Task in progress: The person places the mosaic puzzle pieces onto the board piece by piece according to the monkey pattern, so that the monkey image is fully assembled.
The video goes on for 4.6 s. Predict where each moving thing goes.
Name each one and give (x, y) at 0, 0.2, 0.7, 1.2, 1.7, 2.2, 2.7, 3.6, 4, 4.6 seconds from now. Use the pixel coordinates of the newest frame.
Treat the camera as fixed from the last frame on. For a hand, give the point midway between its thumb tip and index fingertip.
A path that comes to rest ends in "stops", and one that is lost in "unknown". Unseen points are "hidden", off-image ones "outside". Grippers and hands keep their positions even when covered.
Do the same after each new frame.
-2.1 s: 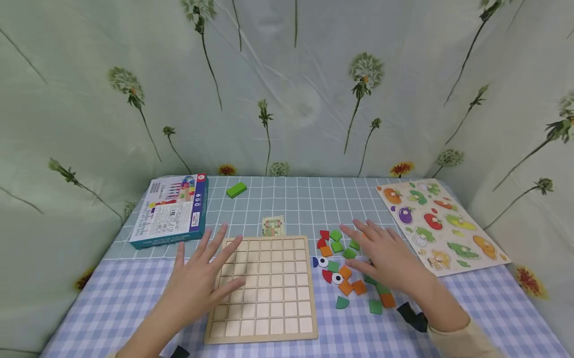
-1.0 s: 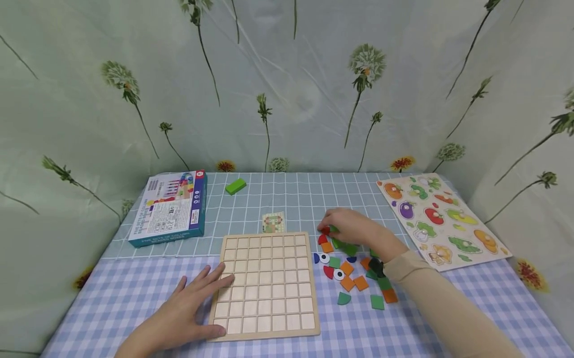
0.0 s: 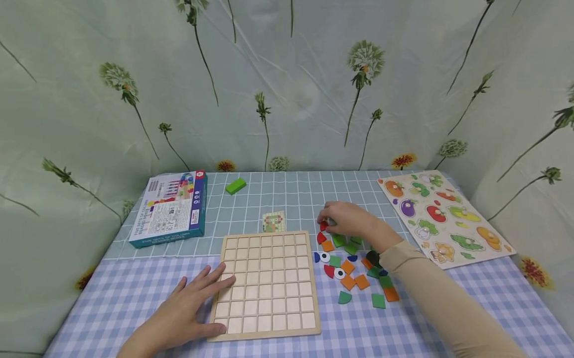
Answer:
red quarter-circle tile: (324, 226) (323, 226) (322, 223) (324, 224) (308, 232) (292, 242) (290, 246) stops
right hand: (320, 230) (320, 230) (319, 228) (322, 229) (306, 236) (291, 248) (290, 252) (288, 254) stops

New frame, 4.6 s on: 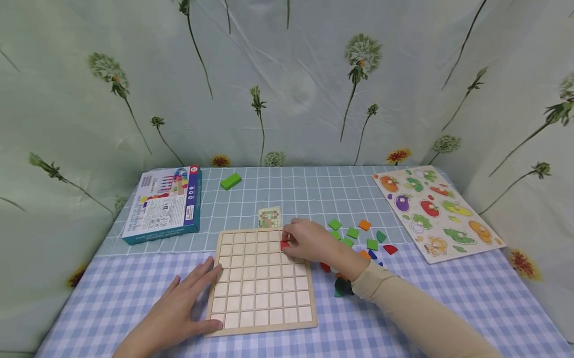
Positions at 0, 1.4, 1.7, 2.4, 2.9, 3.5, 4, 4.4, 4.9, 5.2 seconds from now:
green square tile: (334, 235) (334, 235) (334, 235) (334, 235) (334, 235) (334, 235) (334, 234) (330, 231) (302, 233) (285, 239)
right hand: (282, 248) (352, 222) (351, 223) (334, 226) (333, 223) (334, 232) (332, 237) (328, 235) (300, 237) (283, 243)

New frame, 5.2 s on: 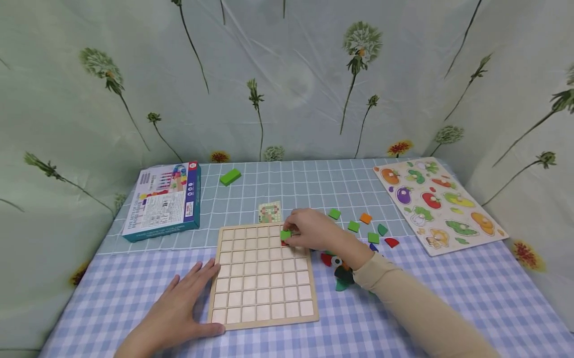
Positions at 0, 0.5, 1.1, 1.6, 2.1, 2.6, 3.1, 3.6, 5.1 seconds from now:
green square tile: (285, 235) (275, 240) stops
green square tile: (335, 214) (335, 214) (335, 214) (335, 214) (335, 214) (334, 214) (334, 214) (335, 214) (308, 215)
right hand: (283, 239) (272, 244) (271, 244) (271, 245) (272, 242) (305, 220) (329, 216) (331, 216) (303, 219)

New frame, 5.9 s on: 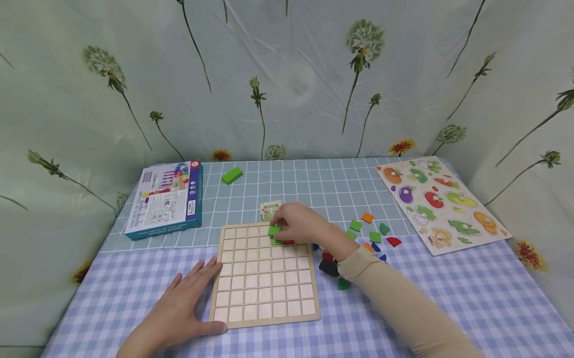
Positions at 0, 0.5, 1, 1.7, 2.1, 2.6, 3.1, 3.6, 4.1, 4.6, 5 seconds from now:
green square tile: (274, 230) (265, 239) stops
right hand: (269, 234) (261, 244) (259, 245) (259, 245) (259, 245) (262, 243) (292, 229) (332, 221) (352, 224) stops

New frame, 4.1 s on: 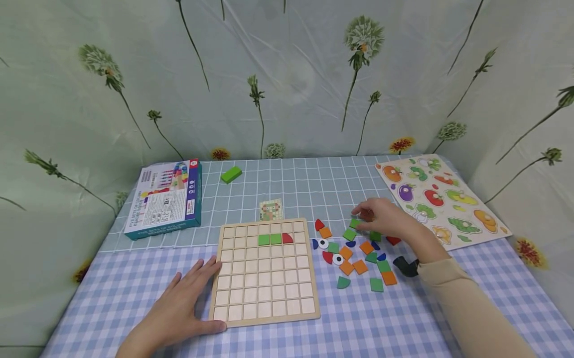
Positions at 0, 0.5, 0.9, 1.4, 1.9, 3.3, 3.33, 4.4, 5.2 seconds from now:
green square tile: (354, 223) (356, 224) (355, 224) (355, 223) (345, 218) (260, 235) (259, 235) (252, 241) (251, 241)
right hand: (352, 223) (353, 225) (352, 226) (352, 226) (342, 222) (257, 236) (257, 237) (247, 244) (248, 244)

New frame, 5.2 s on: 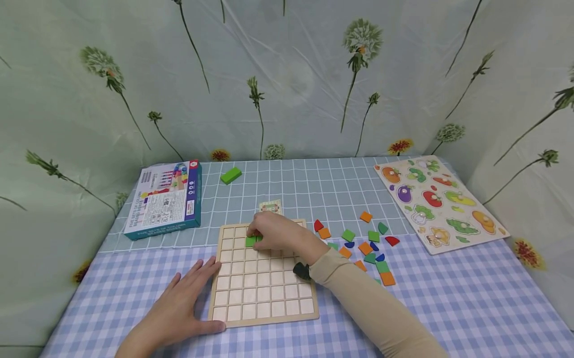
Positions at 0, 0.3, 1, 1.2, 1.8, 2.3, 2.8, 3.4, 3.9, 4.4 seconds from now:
right hand: (247, 245) (247, 245) (285, 230) (301, 227) (317, 225) stops

